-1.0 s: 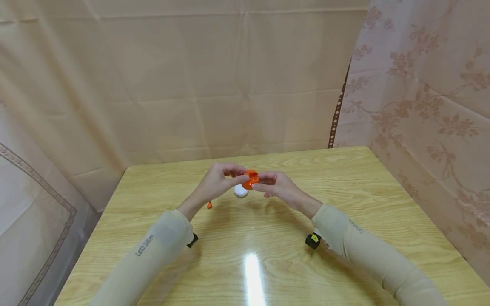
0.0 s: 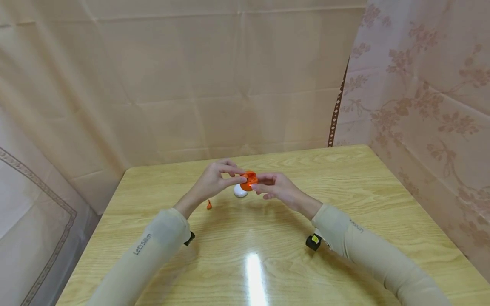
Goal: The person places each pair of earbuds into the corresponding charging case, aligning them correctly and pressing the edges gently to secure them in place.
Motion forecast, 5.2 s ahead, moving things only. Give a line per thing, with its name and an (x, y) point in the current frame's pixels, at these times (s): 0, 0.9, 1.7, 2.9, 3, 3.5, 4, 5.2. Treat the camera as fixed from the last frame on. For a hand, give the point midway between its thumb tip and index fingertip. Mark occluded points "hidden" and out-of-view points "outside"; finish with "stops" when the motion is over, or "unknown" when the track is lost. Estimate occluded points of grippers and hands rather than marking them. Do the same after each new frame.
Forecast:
left hand: (247, 179) (244, 182) (245, 183) (245, 179) (245, 179) (246, 178) (244, 175) (214, 207)

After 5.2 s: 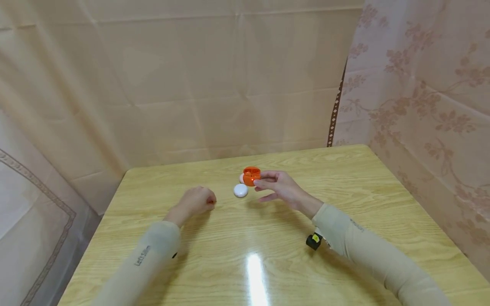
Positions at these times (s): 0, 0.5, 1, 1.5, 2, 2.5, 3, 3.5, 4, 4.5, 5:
orange earbud: hidden hidden hidden hidden hidden (210, 193) (211, 191) (214, 190) (216, 186) (219, 179) (225, 174)
left hand: (214, 206) (214, 204) (215, 204) (215, 201) (215, 197) (215, 196) (214, 192) (216, 193) (219, 189) (222, 181) (229, 177)

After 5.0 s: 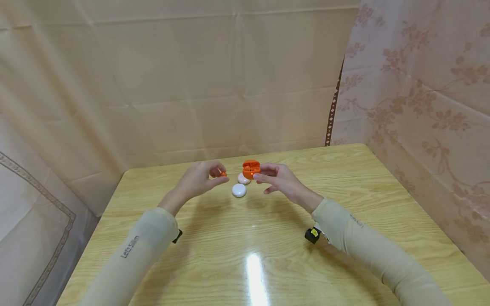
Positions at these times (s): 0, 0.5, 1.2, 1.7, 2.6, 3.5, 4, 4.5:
orange earbud: (224, 174) (231, 164) (247, 163) hidden hidden hidden hidden hidden
left hand: (227, 177) (235, 168) (249, 165) (253, 167) (255, 171) (255, 168) (254, 168) (252, 171)

